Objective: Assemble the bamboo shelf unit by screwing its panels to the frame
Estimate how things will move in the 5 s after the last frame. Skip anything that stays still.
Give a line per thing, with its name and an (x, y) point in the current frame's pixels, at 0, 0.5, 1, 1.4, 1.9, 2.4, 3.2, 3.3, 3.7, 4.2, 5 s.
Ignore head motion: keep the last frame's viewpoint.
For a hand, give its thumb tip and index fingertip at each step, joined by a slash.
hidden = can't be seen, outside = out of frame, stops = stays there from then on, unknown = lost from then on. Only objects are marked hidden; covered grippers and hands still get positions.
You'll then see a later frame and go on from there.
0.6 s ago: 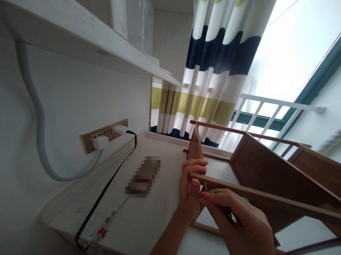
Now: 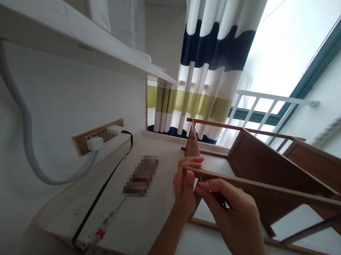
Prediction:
L-shaped metal hex key: hidden hidden hidden hidden hidden (211, 188) (199, 182) (199, 182) (199, 181) (200, 181) (193, 185)
left hand: (189, 173)/(200, 169) (189, 172)/(199, 169) (187, 171)/(199, 169) (187, 171)/(199, 169) (191, 173)/(199, 168) (191, 172)/(200, 168) (191, 172)/(200, 169) (191, 172)/(200, 168) (191, 173)/(200, 168) (191, 171)/(200, 168) (182, 169)/(199, 168)
right hand: (203, 190)/(203, 193) (201, 185)/(199, 186) (203, 182)/(201, 184) (206, 179)/(208, 182) (224, 207)/(214, 180) (217, 202)/(212, 191) (206, 195)/(200, 184) (206, 194)/(200, 183) (205, 193)/(200, 182) (206, 189)/(207, 189) (203, 197)/(193, 181)

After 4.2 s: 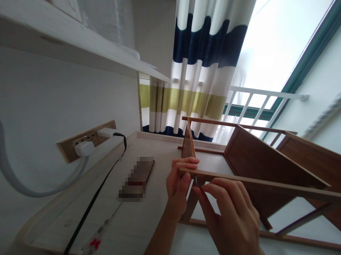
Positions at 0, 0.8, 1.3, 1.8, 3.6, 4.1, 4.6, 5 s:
L-shaped metal hex key: (196, 183) (189, 189) (176, 186) (195, 170) (178, 176) (203, 170) (202, 187) (188, 209)
left hand: (187, 174)/(195, 169) (178, 172)/(195, 170) (169, 168)/(195, 170) (193, 190)/(193, 169) unknown
right hand: (203, 192)/(204, 192) (200, 200)/(189, 184) (197, 200)/(189, 194) (199, 183)/(192, 152) (188, 180)/(176, 174) (205, 178)/(203, 169) (220, 211)/(212, 187) (192, 212)/(182, 200)

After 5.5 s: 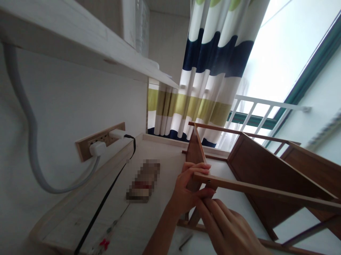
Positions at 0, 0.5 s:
right hand: (212, 224)/(198, 203) (217, 208)/(215, 190)

